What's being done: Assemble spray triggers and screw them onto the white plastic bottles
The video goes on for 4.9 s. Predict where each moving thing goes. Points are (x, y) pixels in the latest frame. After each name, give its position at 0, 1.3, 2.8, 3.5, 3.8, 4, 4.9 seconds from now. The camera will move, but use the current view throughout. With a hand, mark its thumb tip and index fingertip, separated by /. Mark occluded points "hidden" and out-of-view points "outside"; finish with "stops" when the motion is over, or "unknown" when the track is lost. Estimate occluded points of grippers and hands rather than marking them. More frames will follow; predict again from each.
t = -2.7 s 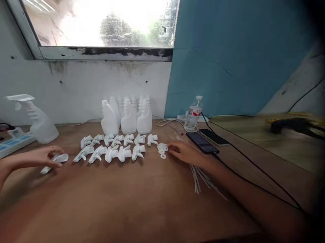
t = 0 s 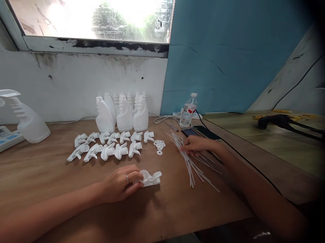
white spray trigger head: (150, 178) (149, 178) (149, 177) (148, 179) (147, 180) (147, 179) (153, 141)
thin white dip tube: hidden (176, 122) (158, 135) (149, 136) (143, 139) (142, 140) (112, 114)
left hand: (139, 184)/(142, 183) (143, 187)/(148, 174) (143, 186)/(149, 173) (143, 187)/(149, 173) (143, 187)/(148, 176) (143, 187)/(147, 177) (135, 145)/(137, 136)
right hand: (178, 150)/(189, 153) (175, 128)/(175, 130) (147, 168)/(147, 170) (147, 169)/(152, 175) (148, 171)/(151, 177) (146, 171)/(151, 177) (156, 146)/(160, 144)

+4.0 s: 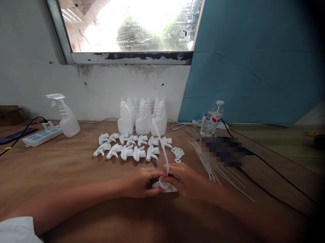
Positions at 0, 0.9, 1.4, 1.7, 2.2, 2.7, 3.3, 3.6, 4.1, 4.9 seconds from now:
white spray trigger head: (166, 186) (175, 147) (191, 139) (201, 134) (201, 133) (203, 133) (228, 106) (196, 99) (177, 112) (172, 115)
white plastic bottle: (125, 120) (125, 120) (126, 120) (126, 116) (124, 110) (123, 110) (154, 127) (171, 146) (172, 153) (171, 155)
thin white dip tube: (163, 145) (137, 118) (154, 118) (164, 118) (165, 117) (166, 117) (190, 115) hidden hidden hidden
left hand: (162, 193)/(166, 183) (156, 149)/(157, 140) (130, 115)/(120, 109) (131, 117)/(123, 108) (132, 116)/(131, 105) (132, 115)/(133, 103) (162, 135)/(158, 117) (185, 152)/(172, 128) (182, 151)/(171, 135) (172, 112)/(170, 110)
right hand: (166, 177)/(171, 184) (178, 153)/(181, 152) unknown

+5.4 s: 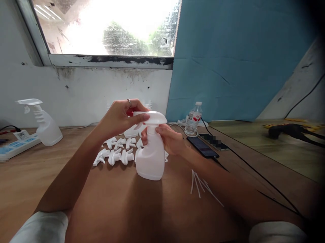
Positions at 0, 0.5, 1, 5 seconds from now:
white spray trigger head: (152, 119) (152, 118) (153, 121) (41, 104)
white plastic bottle: (151, 157) (151, 158) (152, 159) (56, 132)
left hand: (150, 117)/(148, 116) (151, 118)/(148, 116) (148, 117)/(149, 115) (99, 138)/(96, 131)
right hand: (154, 130)/(148, 132) (155, 131)/(148, 133) (148, 136)/(140, 133) (173, 145)/(169, 143)

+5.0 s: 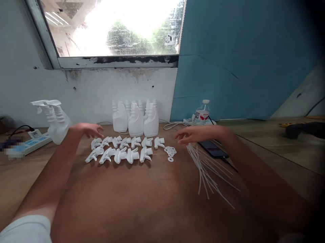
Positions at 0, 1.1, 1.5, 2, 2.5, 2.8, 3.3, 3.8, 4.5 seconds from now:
white spray trigger head: (96, 142) (155, 188) (154, 188) (154, 191) (154, 193) stops
small white ring gasket: hidden hidden (160, 164) (154, 178) hidden hidden hidden hidden hidden
left hand: (105, 137)/(102, 130) (157, 187)/(155, 176) (157, 188)/(159, 176) (157, 193)/(153, 174) (156, 191)/(156, 184) (155, 190)/(156, 187) (156, 190)/(154, 188) (153, 188)/(149, 188) (156, 190)/(154, 190)
right hand: (179, 144)/(175, 142) (175, 151)/(171, 153) (165, 163)/(161, 163) (163, 184)/(155, 182) (162, 187)/(158, 184) (161, 187)/(157, 186) (161, 187)/(156, 184) (159, 187)/(151, 180) (161, 189)/(158, 186)

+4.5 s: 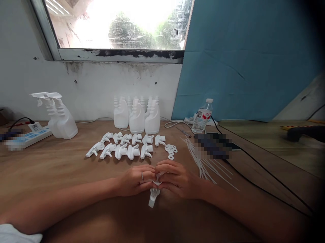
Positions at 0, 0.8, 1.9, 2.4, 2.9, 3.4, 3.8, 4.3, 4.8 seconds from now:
white spray trigger head: (154, 192) (155, 193) (155, 191) (156, 192) (156, 191) (161, 186) (160, 183) stops
thin white dip tube: hidden hidden hidden (200, 166) (201, 166) (198, 148) (180, 144) (184, 142) (176, 143)
left hand: (157, 188)/(155, 188) (156, 188)/(155, 187) (156, 191)/(158, 179) (157, 192)/(160, 183) (150, 187)/(162, 182) (155, 192)/(160, 175) (156, 194)/(160, 181) (158, 192)/(160, 185) (158, 192)/(158, 187)
right hand: (161, 187)/(159, 184) (161, 184)/(157, 184) (190, 149)/(200, 153) (191, 155)/(201, 158) (195, 153)/(202, 156) (198, 131)/(198, 135) (180, 150)/(179, 154) (178, 153)/(173, 159) (166, 160)/(164, 167)

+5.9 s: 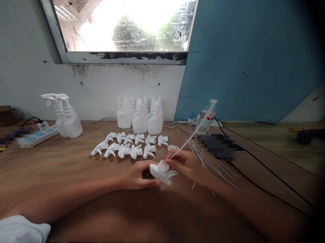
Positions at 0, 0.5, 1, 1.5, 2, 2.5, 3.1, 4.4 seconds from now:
white spray trigger head: (162, 172) (156, 164) (154, 149) (175, 141) (278, 88) (259, 68) (195, 94) (169, 119)
white plastic bottle: (125, 115) (125, 115) (125, 115) (125, 115) (125, 116) (122, 112) (143, 134) (165, 161)
thin white dip tube: (189, 140) (189, 137) (198, 134) (202, 122) (206, 108) (181, 90) (172, 111) hidden
left hand: (160, 184)/(161, 174) (152, 160)/(151, 164) (151, 147)/(148, 151) (154, 127)/(153, 125) (130, 109)/(124, 105) (129, 113)/(124, 104) (153, 135)/(147, 120) (171, 114)/(164, 118)
right hand: (165, 162)/(168, 166) (176, 144)/(170, 148) (209, 124)/(252, 98) (183, 147)/(178, 139) (237, 106)/(268, 92) (225, 82)/(240, 74) (184, 109)/(187, 100) (167, 135)/(161, 136)

